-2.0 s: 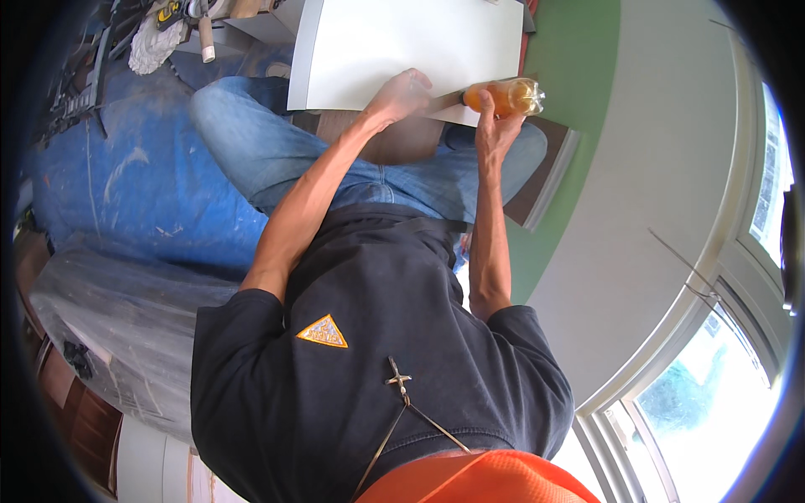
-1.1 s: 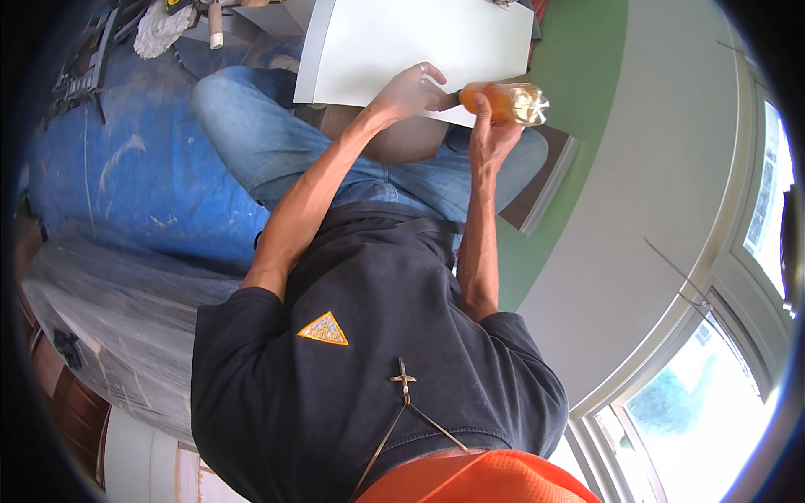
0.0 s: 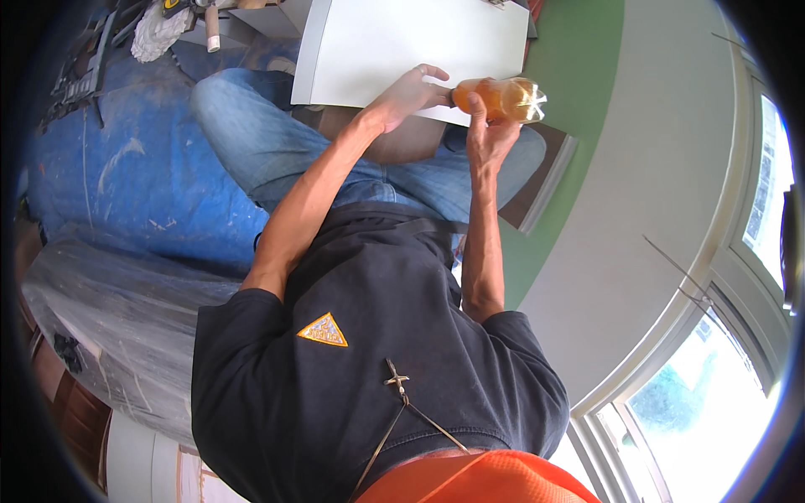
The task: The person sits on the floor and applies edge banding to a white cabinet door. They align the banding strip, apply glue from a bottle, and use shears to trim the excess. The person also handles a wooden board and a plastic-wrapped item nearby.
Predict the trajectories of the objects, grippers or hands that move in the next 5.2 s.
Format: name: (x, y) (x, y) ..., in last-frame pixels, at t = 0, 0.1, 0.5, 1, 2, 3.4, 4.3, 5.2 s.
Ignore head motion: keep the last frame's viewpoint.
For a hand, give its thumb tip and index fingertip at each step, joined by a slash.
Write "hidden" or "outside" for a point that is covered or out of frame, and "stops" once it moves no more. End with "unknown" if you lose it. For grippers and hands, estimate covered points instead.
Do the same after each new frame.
plastic bottle of orange liquid: (499, 99) (496, 98) (505, 101) (495, 111) (510, 105) (532, 123) (549, 111) (557, 119)
short brown edge banding strip: (445, 97) (445, 97) (451, 98) (453, 99) (456, 101) (466, 95) (473, 97) outside
right hand: (473, 92)/(488, 84) (472, 92)/(486, 84) (478, 95)/(492, 88) (469, 108)/(489, 96) (488, 96)/(503, 91) (508, 111)/(531, 101) (532, 99)/(543, 93) (580, 130)/(566, 108)

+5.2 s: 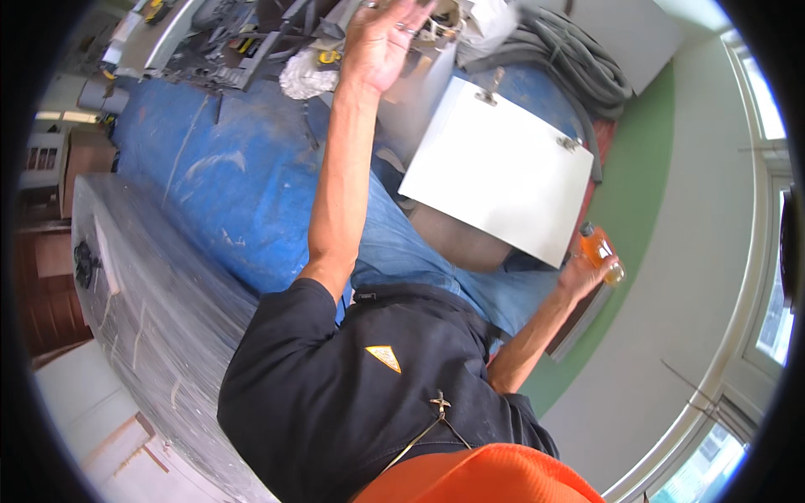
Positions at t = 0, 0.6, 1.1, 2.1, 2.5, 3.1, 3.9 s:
plastic bottle of orange liquid: (600, 253) (596, 232) (598, 239) (694, 454) (681, 456) hidden hidden
short brown edge banding strip: (411, 74) (327, 5) (359, 52) (363, 51) (363, 51) (363, 51) hidden
left hand: outside (314, 34)/(304, 30) (336, 78)/(332, 74) (322, 62)/(321, 57) (315, 24)/(318, 15) (278, 18)/(281, 12) (442, 45)/(445, 43)
right hand: (616, 263)/(609, 244) (615, 242)/(609, 222) (622, 248)/(614, 229) (672, 478)/(700, 460) (661, 464)/(687, 458) (670, 432)/(692, 405) (589, 147)/(583, 144)

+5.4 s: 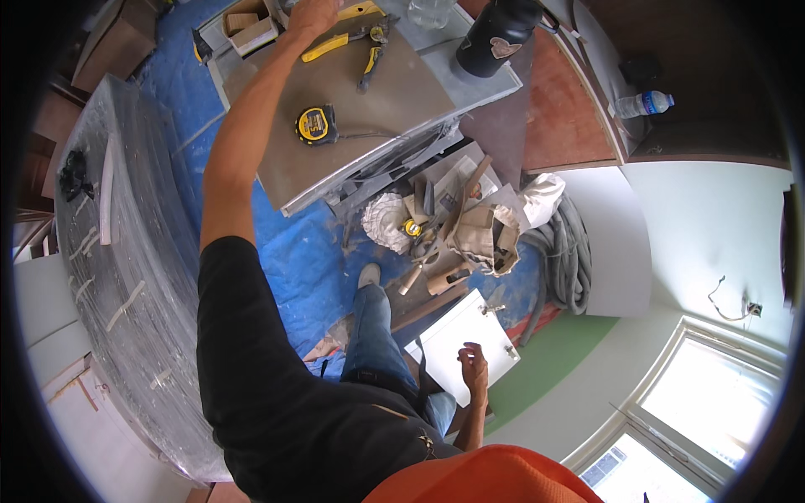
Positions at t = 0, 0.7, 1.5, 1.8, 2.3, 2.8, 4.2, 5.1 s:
roll of brown edge banding: hidden outside (444, 307) (388, 301) (324, 322) (310, 326) (417, 348) (418, 344)
left hand: (333, 8)/(327, 8) outside (420, 345)/(418, 341) (365, 326)/(361, 321) (296, 360)/(293, 358) (287, 368)/(286, 368) (408, 341)/(411, 334) (414, 341)/(411, 332)
right hand: (463, 352)/(465, 346) (476, 291)/(482, 277) (470, 388)/(464, 388) (467, 357)/(459, 355) (447, 269)/(444, 269) (429, 238)/(425, 242) (445, 374)/(439, 375) (471, 396)/(469, 395)

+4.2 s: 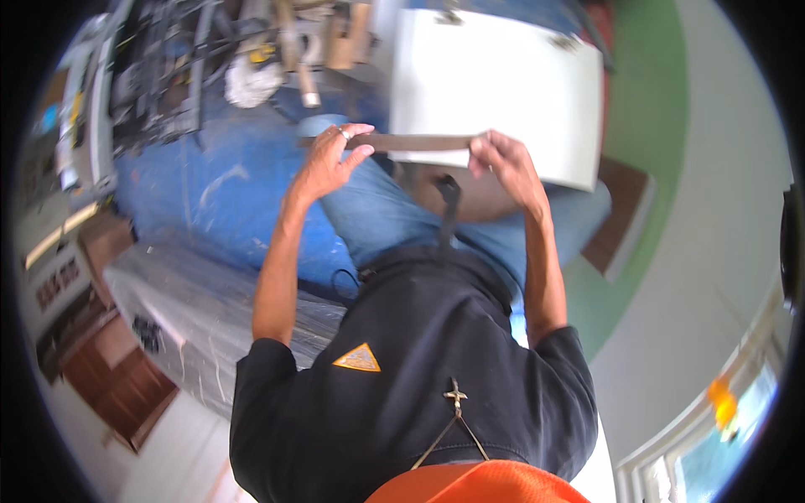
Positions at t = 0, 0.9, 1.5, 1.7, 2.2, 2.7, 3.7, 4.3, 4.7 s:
roll of brown edge banding: (384, 142) (439, 147) (421, 143) (428, 141) (346, 136) (217, 168) (205, 88) (203, 112) (235, 79)
black-handled shears: hidden hidden hidden hidden hidden hidden (372, 149) (346, 176) (371, 178)
left hand: (364, 145)/(363, 133) (418, 145)/(407, 139) (408, 143)/(400, 137) (411, 144)/(405, 138) (303, 161)/(305, 158) (216, 206)/(212, 203) (207, 128)/(217, 117) (200, 149)/(209, 137) (215, 122)/(224, 112)
right hand: (476, 142)/(475, 154) (596, 169)/(594, 172) (600, 171)/(597, 174) (607, 166)/(605, 169) (499, 11)/(505, 9) (284, 54)/(299, 48) (383, 196)/(388, 183) (375, 201)/(377, 190) (368, 194)/(373, 184)

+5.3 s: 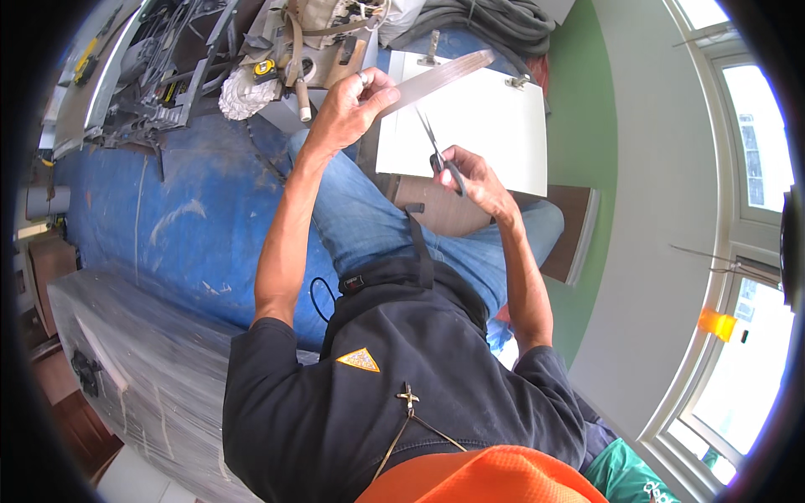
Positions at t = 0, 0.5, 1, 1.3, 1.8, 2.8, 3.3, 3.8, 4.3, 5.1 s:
roll of brown edge banding: (402, 94) (425, 117) (425, 127) (427, 132) (433, 141) (430, 146) (427, 151) (421, 154) (385, 142) (349, 151)
black-handled shears: (436, 151) (448, 151) (449, 158) (448, 165) (451, 171) (449, 174) (444, 175) (439, 185) (434, 130) (312, 64)
left hand: (397, 93)/(393, 96) (431, 111)/(424, 115) (427, 121)/(430, 114) (437, 132)/(431, 133) (442, 140)/(435, 144) (440, 145)/(436, 148) (438, 152)/(433, 155) (430, 163)/(426, 168) (397, 136)/(395, 141) (370, 151)/(370, 157)
right hand: (438, 178)/(439, 172) (443, 174)/(448, 172) (443, 177)/(449, 176) (443, 183)/(449, 186) (447, 188)/(448, 191) (439, 195)/(448, 194) (435, 187)/(441, 191) (430, 189)/(437, 195) (426, 131)/(441, 138) (306, 78)/(314, 81)

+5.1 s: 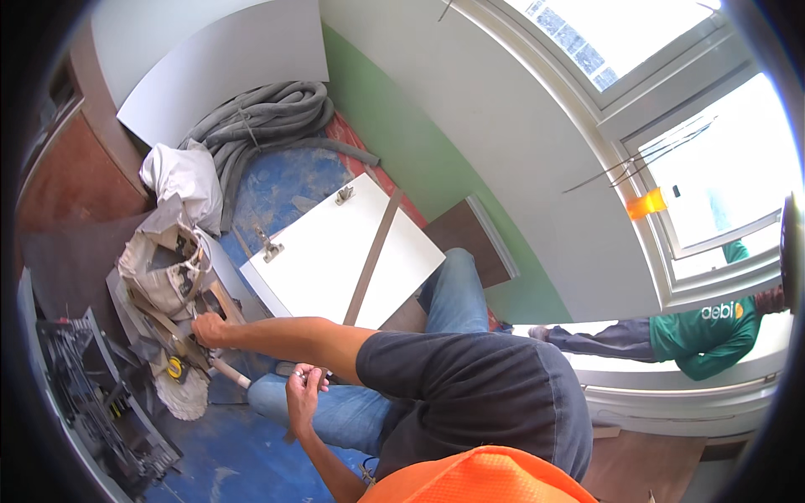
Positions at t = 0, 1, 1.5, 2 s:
roll of brown edge banding: (302, 384) (489, 193) (654, 89) (736, 113)
left hand: (314, 370)/(317, 372) (407, 371)/(374, 321) (528, 161)/(451, 114) unknown
right hand: (205, 340)/(211, 335) (594, 128)/(547, 132) (702, 222)/(711, 123) (725, 165)/(702, 159)

